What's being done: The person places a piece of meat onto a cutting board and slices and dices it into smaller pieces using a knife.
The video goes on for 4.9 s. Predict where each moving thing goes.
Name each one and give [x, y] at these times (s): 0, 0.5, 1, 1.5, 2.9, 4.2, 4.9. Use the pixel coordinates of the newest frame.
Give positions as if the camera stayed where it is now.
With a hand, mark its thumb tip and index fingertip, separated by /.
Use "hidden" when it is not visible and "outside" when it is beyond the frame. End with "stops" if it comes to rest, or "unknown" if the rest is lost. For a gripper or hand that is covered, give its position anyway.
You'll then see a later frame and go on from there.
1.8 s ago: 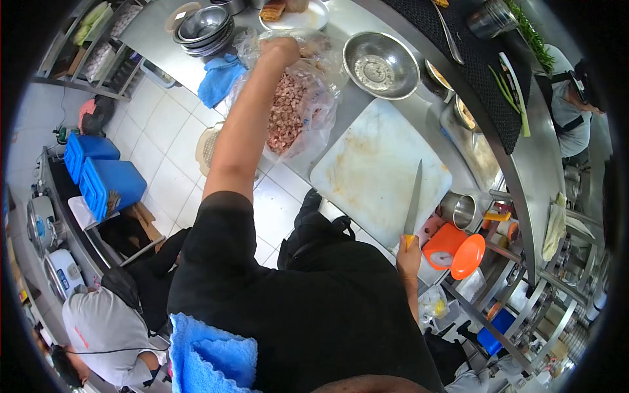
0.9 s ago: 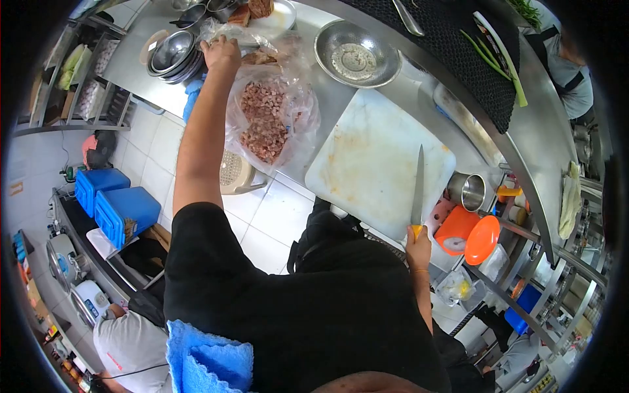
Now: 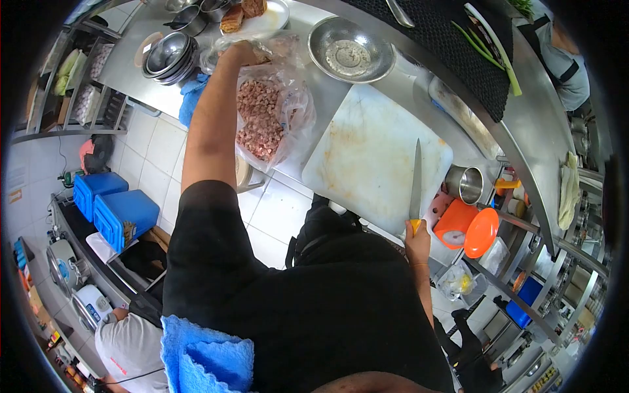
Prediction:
long knife with yellow handle: [417, 187] [416, 186] [417, 186] [417, 186] [417, 188] [417, 191] [422, 202]
clear plastic meat wrapper bag: [260, 47] [258, 49] [256, 52] [264, 51] [274, 48] stops
slab of browned meat: [262, 54] [254, 59] [248, 60] [248, 54] [274, 50] [238, 72] [383, 146]
left hand: [252, 64]/[249, 51] [234, 66]/[236, 55] [227, 74]/[223, 64] [228, 60]/[232, 57] [258, 59]/[256, 43] [199, 79]/[192, 81] [361, 164]/[351, 139]
right hand: [408, 222]/[418, 224] [408, 222]/[418, 223] [408, 222]/[418, 225] [408, 222]/[419, 224] [408, 225]/[420, 225] [414, 228]/[422, 226] [420, 234]/[428, 227]

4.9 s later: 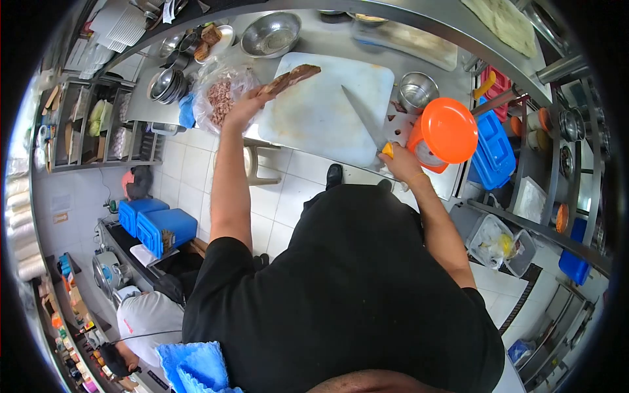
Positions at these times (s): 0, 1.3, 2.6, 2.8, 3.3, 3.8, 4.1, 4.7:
long knife with yellow handle: [368, 122] [371, 121] [366, 153] [387, 188] [426, 221] [428, 206] [382, 165] [363, 136]
clear plastic meat wrapper bag: [232, 62] [232, 63] [246, 100] [346, 125] [497, 227] [489, 237] stops
slab of browned meat: [288, 80] [305, 79] stops
left hand: [275, 98]/[272, 88] [211, 63]/[210, 62] [190, 106]/[195, 94] [357, 151]/[356, 130] [527, 278]/[532, 270] [487, 306]/[497, 290] [464, 230]/[467, 216] [310, 97]/[287, 82]
right hand: [380, 155]/[392, 150] [377, 155]/[394, 151] [374, 191]/[385, 183] [385, 206]/[392, 197] [420, 232]/[424, 223] [433, 235]/[435, 220] [415, 220]/[419, 210] [375, 173]/[388, 173]

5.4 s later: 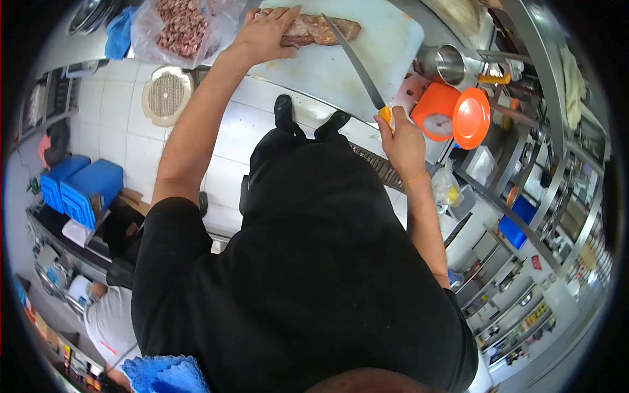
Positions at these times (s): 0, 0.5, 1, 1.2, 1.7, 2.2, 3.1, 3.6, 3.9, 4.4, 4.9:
long knife with yellow handle: [360, 69] [338, 59] [322, 48] [332, 66] [389, 97] [389, 88] [401, 89] [405, 94] [401, 79] [394, 81] [392, 98]
slab of browned meat: [313, 29] [317, 29] [318, 28] [319, 28] [327, 30] [368, 63] [360, 55] stops
cut half of browned meat: hidden hidden hidden hidden [267, 28] [286, 31] stops
left hand: [292, 42]/[295, 12] [299, 26]/[295, 16] [300, 24]/[295, 16] [302, 25]/[296, 15] [326, 43]/[324, 14] [351, 60]/[376, 47] [372, 65]/[367, 51] [363, 58]/[365, 49] stops
right hand: [377, 119]/[393, 118] [361, 104]/[376, 100] [335, 80]/[347, 77] [353, 109]/[364, 105] [409, 147]/[419, 143] [402, 135]/[410, 133] [413, 138]/[420, 136] [422, 141]/[430, 139] [414, 118]/[423, 115] [409, 122]/[416, 119] [407, 136]/[414, 133]

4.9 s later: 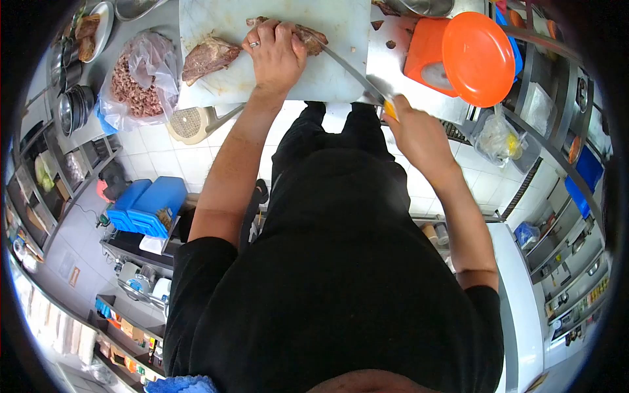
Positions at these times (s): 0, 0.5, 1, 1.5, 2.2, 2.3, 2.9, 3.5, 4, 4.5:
long knife with yellow handle: [350, 71] [362, 69] [353, 74] [341, 63] [338, 65] [340, 68] [338, 70] [328, 63] [322, 59] [325, 64]
right hand: [385, 114]/[398, 105] [392, 120]/[408, 115] [394, 128]/[412, 122] [377, 105]/[392, 97] [366, 106]/[381, 99] [372, 112]/[386, 105] [378, 124]/[394, 118] [359, 107]/[375, 101] [353, 99]/[368, 93] [353, 107]/[369, 101]

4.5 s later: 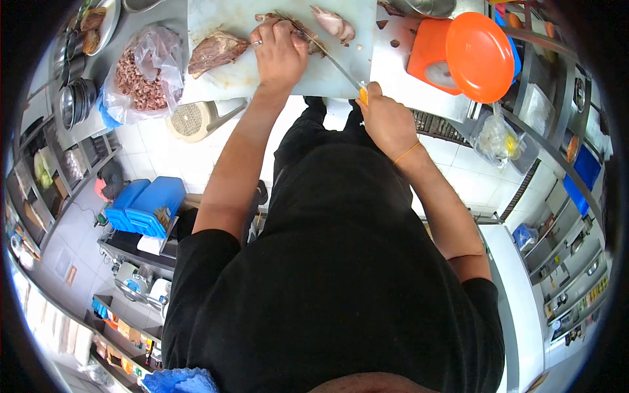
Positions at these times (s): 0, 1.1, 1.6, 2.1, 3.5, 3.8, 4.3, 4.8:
long knife with yellow handle: [332, 60] [335, 64] [309, 40] [308, 39] [322, 58] [304, 41] [303, 42] [308, 48]
left hand: [298, 37]/[291, 27] [284, 33]/[276, 20] stops
right hand: [359, 102]/[374, 96] [368, 114]/[386, 107] [344, 83]/[358, 77] [343, 80]/[353, 77] [355, 106]/[370, 97] [338, 84]/[352, 74] [337, 84]/[349, 79] [340, 90]/[352, 88]

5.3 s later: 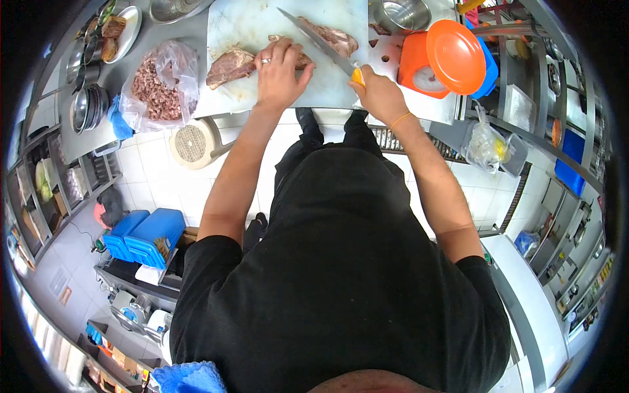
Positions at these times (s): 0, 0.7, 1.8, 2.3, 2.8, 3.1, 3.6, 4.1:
long knife with yellow handle: [326, 48] [385, 73] [358, 93] [344, 91] [339, 92] [336, 91] [335, 89] [337, 86]
slab of browned meat: [292, 54] [241, 38] [241, 38] [241, 38] [241, 38] hidden hidden hidden
pink meat slices: [329, 38] [325, 42] [308, 79] [302, 70] [302, 72] [302, 71] [297, 69] [303, 71]
left hand: [309, 62]/[302, 49] [302, 45]/[322, 29] [321, 98]/[280, 66] [310, 79]/[270, 58] [307, 69]/[273, 58] [302, 66]/[271, 55] [291, 62]/[269, 56] [296, 61]/[281, 51]
right hand: [352, 84]/[367, 77] [390, 120]/[404, 121] [386, 131]/[394, 122] [376, 130]/[388, 121] [371, 131]/[383, 122] stops

